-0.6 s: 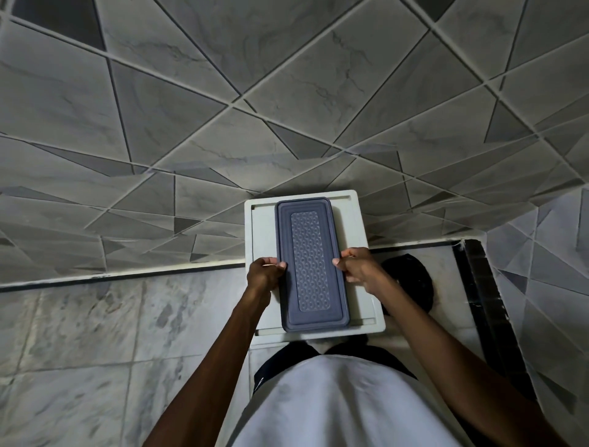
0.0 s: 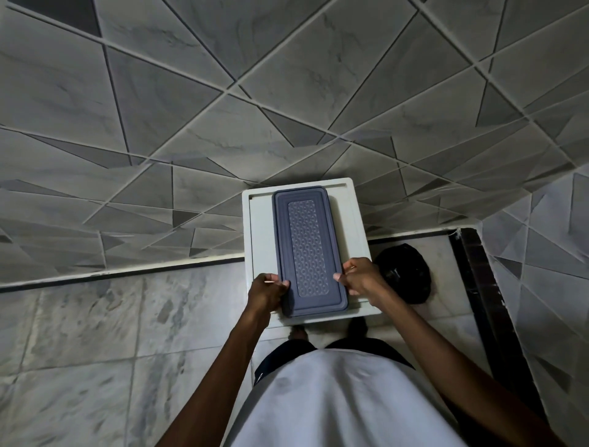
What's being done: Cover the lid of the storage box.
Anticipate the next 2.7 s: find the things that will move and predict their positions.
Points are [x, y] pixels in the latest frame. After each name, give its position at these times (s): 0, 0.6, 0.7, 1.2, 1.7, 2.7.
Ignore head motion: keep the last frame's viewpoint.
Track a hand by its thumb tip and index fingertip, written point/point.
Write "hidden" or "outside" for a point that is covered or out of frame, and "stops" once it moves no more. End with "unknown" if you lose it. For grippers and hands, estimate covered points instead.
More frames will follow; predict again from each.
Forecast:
left hand: [288, 282]/[280, 282] [284, 270]/[279, 277] [283, 269]/[279, 275] [293, 308]/[281, 302] [312, 305]/[283, 299] [294, 299]/[280, 287]
right hand: [333, 275]/[342, 271] [336, 259]/[342, 266] [336, 258]/[342, 264] [337, 303]/[346, 299] [325, 305]/[345, 296] [314, 295]/[342, 284]

